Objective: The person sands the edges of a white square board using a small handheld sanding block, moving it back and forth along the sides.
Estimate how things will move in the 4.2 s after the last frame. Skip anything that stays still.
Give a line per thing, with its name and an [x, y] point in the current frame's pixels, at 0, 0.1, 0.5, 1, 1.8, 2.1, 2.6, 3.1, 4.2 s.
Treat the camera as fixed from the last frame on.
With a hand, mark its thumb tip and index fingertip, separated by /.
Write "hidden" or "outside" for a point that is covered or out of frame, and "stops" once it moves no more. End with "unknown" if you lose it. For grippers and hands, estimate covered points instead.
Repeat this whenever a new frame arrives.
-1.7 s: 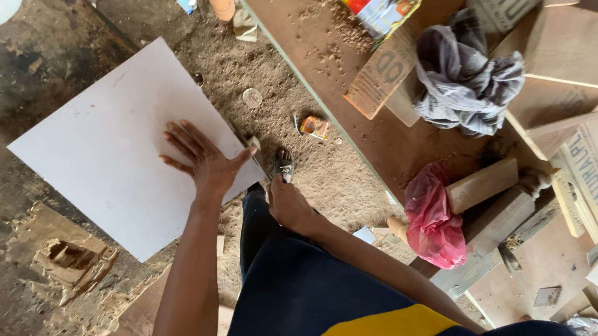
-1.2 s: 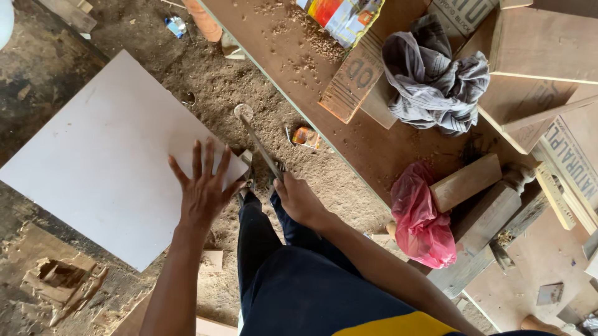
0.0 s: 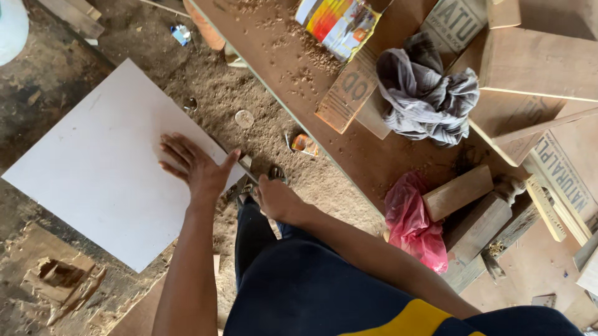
white square board: [128, 168] [127, 170] [123, 170] [135, 171] [148, 182] [139, 198] [104, 196] [113, 182] [126, 160]
long metal file: [252, 178] [252, 182] [264, 172] [259, 183] [203, 116] [193, 109] [207, 108] [214, 118] [205, 141]
left hand: [238, 156]/[172, 136] [239, 155]/[173, 137] [235, 154]/[172, 136] [242, 160]/[179, 139] [113, 224]/[91, 242] [119, 214]/[70, 225] [183, 113]/[128, 80] [149, 83]/[139, 85] [167, 110]/[142, 100]
right hand: [254, 192]/[264, 191] [253, 190]/[263, 187] [262, 184]/[272, 183] [265, 189]/[269, 186] [205, 131]/[201, 126] [192, 125]/[186, 114] [207, 128]/[200, 109] [227, 127]/[215, 139] [216, 132]/[218, 157]

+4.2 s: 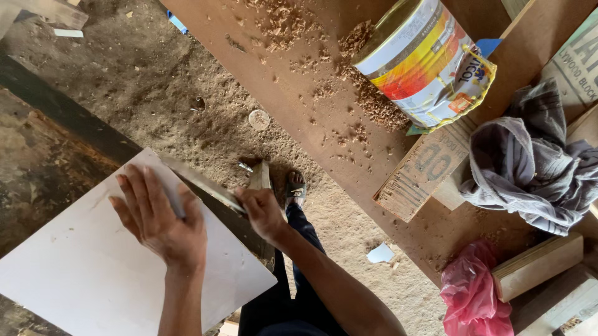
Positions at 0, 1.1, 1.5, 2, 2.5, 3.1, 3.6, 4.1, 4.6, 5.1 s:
white square board: [138, 273] [163, 268] [122, 293] [119, 293] [137, 281] [126, 280] [115, 288] [109, 286] [112, 294] [158, 266]
long metal file: [229, 200] [210, 160] [249, 221] [232, 208] [229, 204] [232, 191] [220, 198] [261, 170] [230, 232] [245, 197]
left hand: [182, 186]/[147, 171] [93, 272]/[69, 295] [185, 210]/[148, 188] [228, 224]/[151, 194] [234, 222]/[162, 182] [224, 209]/[155, 176] [216, 204]/[134, 176] [178, 199]/[137, 178] [191, 210]/[146, 188] [133, 290]/[111, 296]
right hand: [242, 191]/[244, 215] [207, 184]/[211, 172] [256, 208]/[258, 230] [240, 209]/[248, 219] [232, 201]/[234, 205] [241, 195]/[239, 189] [221, 191]/[224, 206] [266, 166]/[265, 187] [232, 249]/[247, 259] [233, 207]/[240, 202]

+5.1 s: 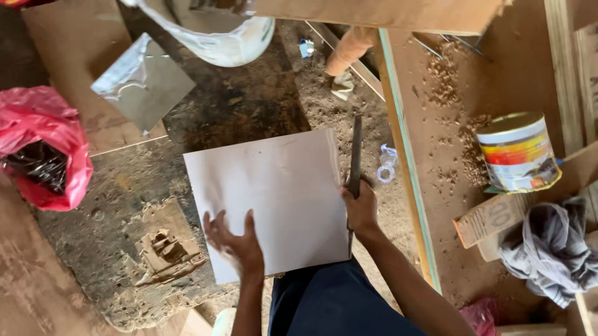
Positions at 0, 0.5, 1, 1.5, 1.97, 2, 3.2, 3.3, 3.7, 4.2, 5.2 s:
white square board: [269, 204] [251, 195] [250, 203] [252, 193] [252, 187] [251, 189] [255, 190] [243, 191] [248, 187] [249, 185] [283, 180]
long metal file: [354, 185] [353, 188] [351, 189] [364, 198] [359, 210] [354, 210] [365, 230] [360, 231] [373, 241] [367, 249] [458, 116]
left hand: [253, 212]/[225, 210] [315, 189]/[297, 159] [318, 193]/[301, 161] [317, 192]/[303, 161] [320, 190]/[305, 158] [321, 191]/[306, 159] [320, 186]/[305, 155] [316, 188]/[302, 156] [316, 184]/[301, 152] [316, 182]/[301, 153] [251, 246]/[226, 239]
right hand: [341, 188]/[346, 187] [346, 186]/[351, 190] [345, 198]/[351, 194] [357, 203]/[361, 203] [352, 213]/[362, 208] [352, 212]/[362, 206] [352, 229]/[356, 227] [356, 228]/[360, 224] [361, 243]/[368, 239] [358, 253]/[364, 250] [352, 176]/[353, 168]

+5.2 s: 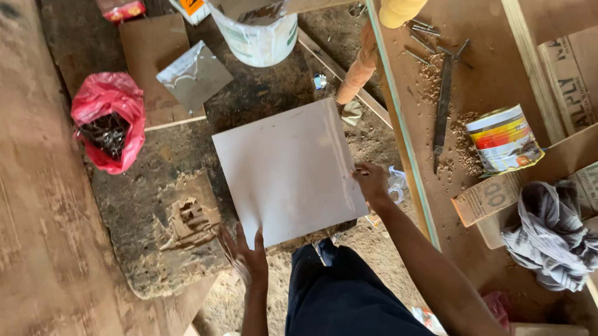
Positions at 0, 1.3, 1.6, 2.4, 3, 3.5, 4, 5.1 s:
white square board: [292, 172] [301, 239] [305, 233] [320, 221] [281, 205] [308, 209] [297, 191] [312, 170]
left hand: [262, 230]/[240, 223] [258, 149]/[238, 133] [165, 129]/[174, 128] [274, 257]/[251, 242] [237, 229]/[235, 227] [267, 205]/[261, 205] [248, 177]/[230, 168] [278, 151]/[255, 136]
right hand: [353, 171]/[354, 166] [332, 299]/[328, 260] [341, 298]/[340, 256] [391, 246]/[384, 221] [360, 278]/[349, 270] [368, 218]/[367, 211] [354, 193]/[355, 185] [298, 166]/[303, 134]

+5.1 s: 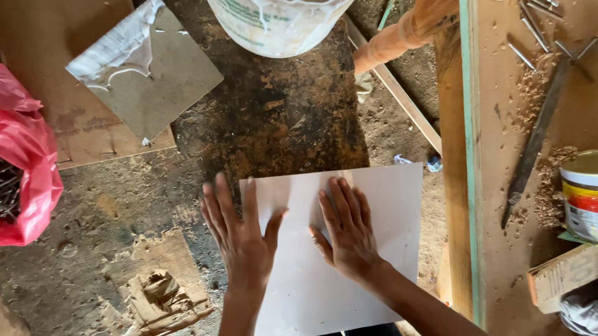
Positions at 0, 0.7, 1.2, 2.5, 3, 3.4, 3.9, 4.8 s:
white square board: [332, 252] [314, 246] [294, 235] [307, 236] [304, 233] [308, 230] [289, 262] [286, 236]
long metal file: [536, 140] [536, 140] [536, 140] [397, 234] [414, 256] [404, 242] [377, 238] [384, 267]
left hand: [283, 211]/[250, 182] [258, 209]/[206, 190] [358, 205]/[336, 164] [378, 222]/[370, 183] [379, 226]/[373, 186] [370, 223]/[365, 186] [365, 240]/[362, 202] [360, 238]/[353, 198]
right hand: [310, 228]/[324, 192] [388, 230]/[387, 230] [501, 185]/[533, 176] [396, 234]/[401, 228] [409, 266]/[412, 248] [393, 246]/[392, 241] [375, 244]/[376, 236] [384, 273]/[388, 257]

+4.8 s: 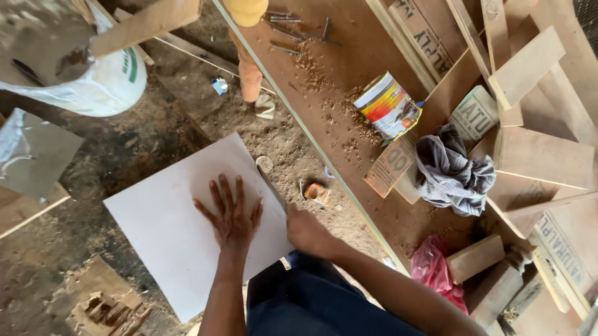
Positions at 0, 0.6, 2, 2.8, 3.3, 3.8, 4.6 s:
white square board: [203, 225] [201, 217] [199, 220] [198, 215] [197, 208] [197, 214] [199, 221]
long metal file: [291, 217] [299, 224] [301, 236] [306, 241] [307, 229] [305, 236] [302, 199]
left hand: [260, 204]/[238, 180] [263, 194]/[240, 171] [264, 201]/[239, 176] [294, 236]/[262, 200] [294, 234]/[276, 199] [294, 240]/[274, 204] [224, 155]/[185, 136]
right hand: [291, 220]/[295, 210] [303, 234]/[307, 217] [303, 248]/[306, 241] [301, 248]/[308, 243] [307, 240]/[313, 235] [305, 246]/[312, 240] [308, 201]/[301, 219]

